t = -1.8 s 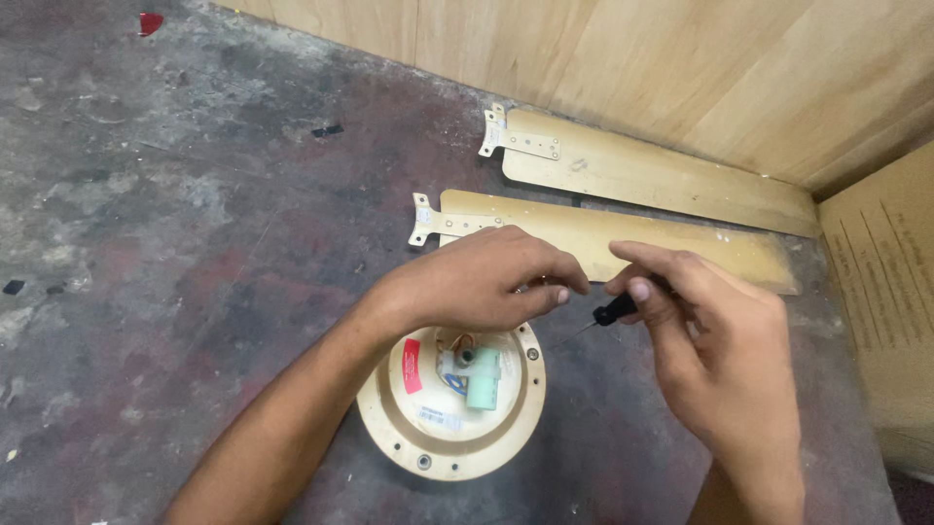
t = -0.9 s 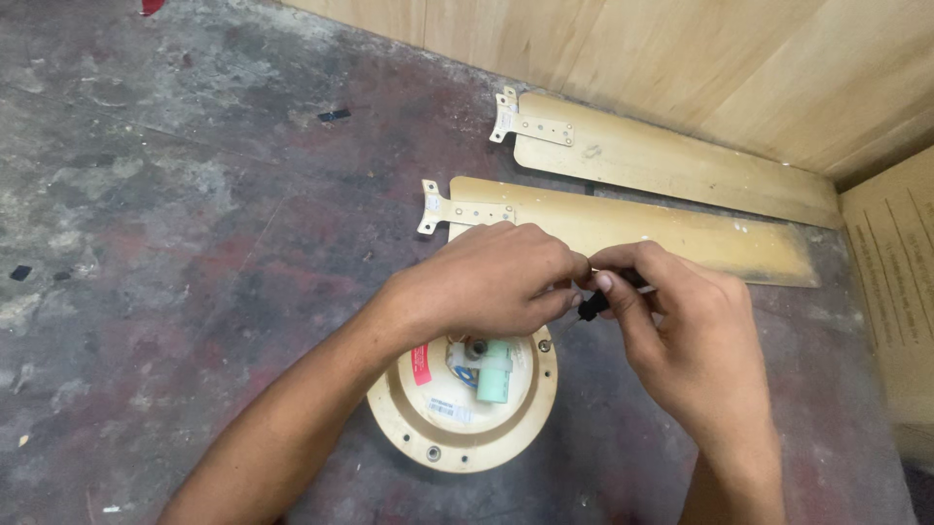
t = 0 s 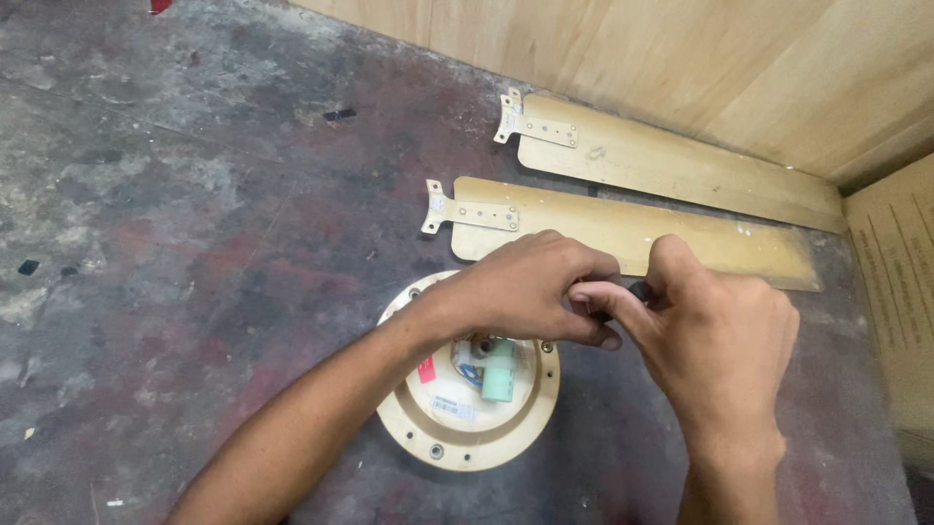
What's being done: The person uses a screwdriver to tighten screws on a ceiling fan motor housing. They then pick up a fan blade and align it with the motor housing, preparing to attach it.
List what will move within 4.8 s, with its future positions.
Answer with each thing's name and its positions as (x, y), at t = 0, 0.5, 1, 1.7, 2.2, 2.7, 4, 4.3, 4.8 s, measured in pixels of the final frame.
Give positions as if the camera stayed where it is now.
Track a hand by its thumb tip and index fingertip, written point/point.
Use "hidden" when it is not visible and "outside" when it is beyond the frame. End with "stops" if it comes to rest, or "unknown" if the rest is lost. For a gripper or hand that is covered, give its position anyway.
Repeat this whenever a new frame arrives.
black-handled screwdriver: (625, 298) (610, 297) (604, 307) (610, 309) (616, 300) hidden (606, 308) (598, 315) (594, 317)
left hand: (606, 345)/(583, 311) (601, 332)/(610, 313) (605, 336)/(600, 314) (606, 335)/(615, 314) (602, 331)/(615, 302) (604, 347)/(582, 320) (605, 347)/(604, 320) (557, 361)/(577, 320) (519, 303)/(537, 309)
right hand: (586, 297)/(674, 301) (633, 304)/(625, 269) (596, 295)/(662, 312) (616, 291)/(662, 300) (620, 312)/(626, 282) (597, 309)/(671, 335) (627, 316)/(641, 300) (622, 314)/(634, 295) (606, 314)/(639, 309)

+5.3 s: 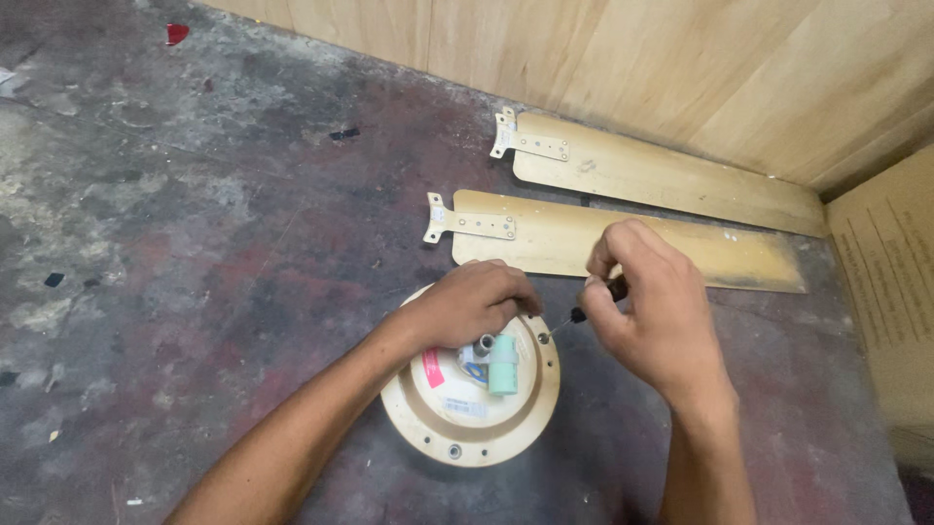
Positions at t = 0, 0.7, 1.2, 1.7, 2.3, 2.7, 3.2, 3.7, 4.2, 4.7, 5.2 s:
black-handled screwdriver: (585, 309) hidden hidden (577, 302) (553, 276) (553, 295) (647, 262) (555, 280) (561, 297) (582, 312) (585, 313)
left hand: (513, 309)/(532, 311) (502, 303)/(517, 299) (497, 297)/(512, 295) (499, 301)/(518, 301) (500, 306)/(519, 307) (496, 304)/(515, 302) (488, 302)/(514, 294) (487, 303)/(513, 287) (475, 299)/(498, 286) (446, 302)/(461, 284) (398, 308)/(401, 283)
right hand: (594, 279)/(598, 262) (587, 281)/(582, 293) (587, 283)/(576, 292) (601, 257)/(565, 297) (584, 234)/(551, 269) (596, 257)/(562, 272) (671, 234)/(623, 245) (520, 279)/(536, 269) (540, 303)/(550, 287) (557, 312)/(548, 293) (560, 313)/(549, 294)

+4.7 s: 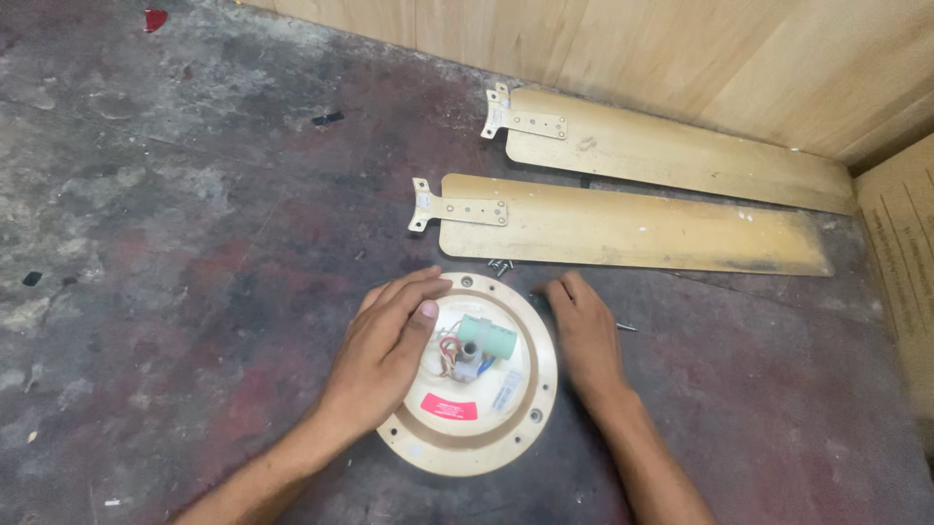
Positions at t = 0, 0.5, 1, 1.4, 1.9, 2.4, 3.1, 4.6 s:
black-handled screwdriver: (576, 311) (580, 312) (592, 302) (561, 328) (554, 338) (553, 335) (559, 328) (591, 309)
left hand: (426, 305)/(443, 285) (378, 311)/(383, 284) (387, 318)/(392, 297) (390, 322)/(396, 302) (373, 319)/(397, 298) stops
right hand: (551, 310)/(541, 291) (554, 311)/(542, 292) (571, 292)/(572, 273) (551, 340)/(540, 313) (548, 348)/(532, 321) (543, 347)/(536, 319) (553, 340)/(541, 311) (600, 296)/(602, 259)

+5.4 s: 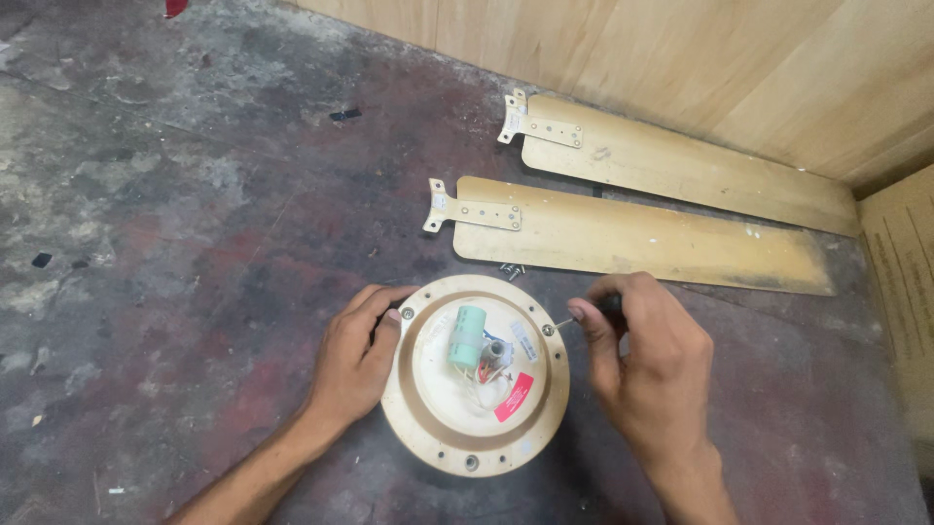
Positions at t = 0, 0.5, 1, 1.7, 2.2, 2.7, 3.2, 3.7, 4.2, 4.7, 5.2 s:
black-handled screwdriver: (601, 308) (590, 286) (597, 280) (592, 271) (597, 273) (604, 288) (600, 280) (611, 283) (612, 294) (600, 287) hidden
left hand: (389, 317)/(412, 292) (524, 275)/(547, 253) (573, 318)/(603, 306) (589, 296)/(585, 279) (590, 306)/(588, 292) (585, 312)/(597, 289) (590, 304)/(606, 286) (591, 309)/(603, 288) (591, 317)/(603, 286) (591, 299)/(601, 287) (594, 324)/(600, 293)
right hand: (572, 303)/(598, 298) (560, 276)/(607, 284) (576, 277)/(590, 248) (578, 270)/(593, 252) (581, 277)/(601, 246) (572, 275)/(636, 298) (603, 280)/(628, 272) (599, 288)/(644, 280) (599, 274)/(646, 303) (610, 287)/(628, 261) (593, 264)/(649, 311)

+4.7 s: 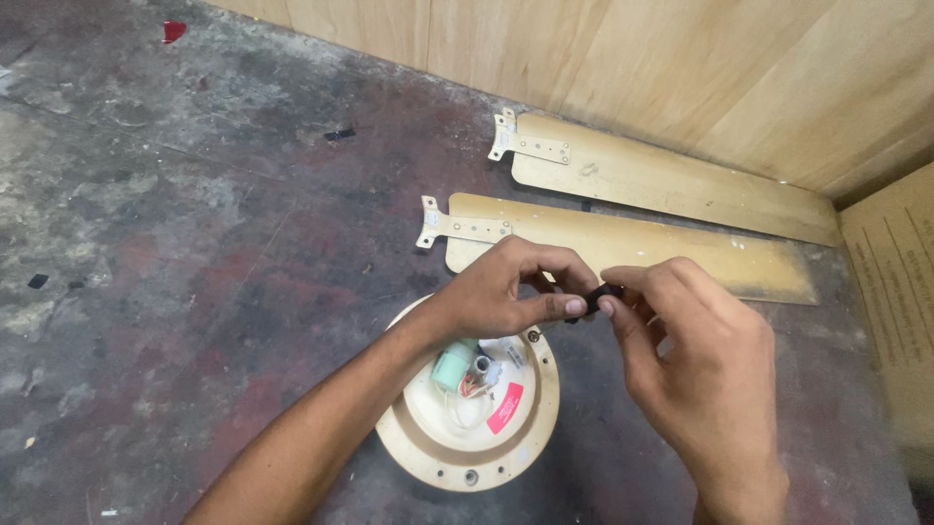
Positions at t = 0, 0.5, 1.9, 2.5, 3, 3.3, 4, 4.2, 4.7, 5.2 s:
left hand: (584, 313)/(594, 301) (588, 337)/(593, 307) (588, 325)/(602, 307) (590, 342)/(583, 313) (586, 322)/(590, 305) (583, 329)/(595, 307) (588, 327)/(582, 312) (586, 332)/(581, 316) (585, 327)/(576, 315) (574, 324)/(581, 316)
right hand: (602, 301)/(618, 277) (586, 279)/(639, 324) (607, 306)/(625, 294) (580, 294)/(643, 337) (598, 311)/(596, 285) (575, 298)/(609, 295) (579, 303)/(588, 276) (593, 304)/(588, 282) (586, 299)/(586, 287) (584, 291)/(590, 278)

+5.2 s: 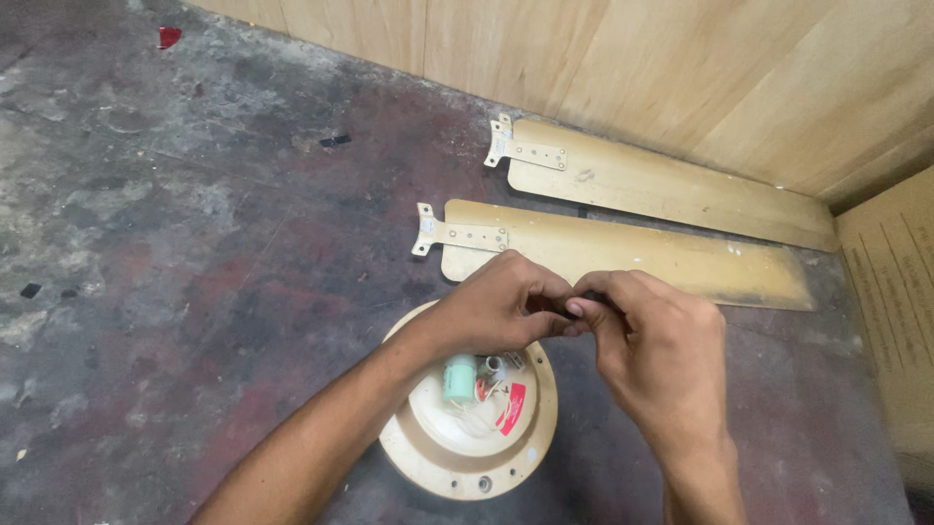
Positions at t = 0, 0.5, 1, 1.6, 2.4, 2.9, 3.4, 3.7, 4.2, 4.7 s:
black-handled screwdriver: (581, 305) (581, 298) (593, 297) (611, 330) (618, 322) (612, 331) (619, 353) (617, 356) (624, 343) (672, 335)
tan fan blade with bracket: (620, 255) (620, 255) (620, 255) (620, 255) (616, 251) (615, 251) (611, 255) (618, 257) (627, 262) (650, 266)
left hand: (570, 329)/(577, 321) (568, 331)/(575, 315) (470, 278)/(487, 268) (413, 230)/(410, 204) (423, 228)/(415, 201) (415, 221)/(420, 204) (432, 240)/(436, 245) (437, 241)/(442, 241) (451, 225)/(455, 232) (441, 342)/(438, 306)
right hand: (579, 296)/(585, 282) (562, 290)/(595, 294) (624, 267)/(646, 281) (605, 272)/(602, 303) (604, 277)/(595, 304) (587, 280)/(580, 304) (592, 285)/(577, 302) (595, 287)/(580, 304) (635, 280)/(617, 282) (685, 274)/(676, 277)

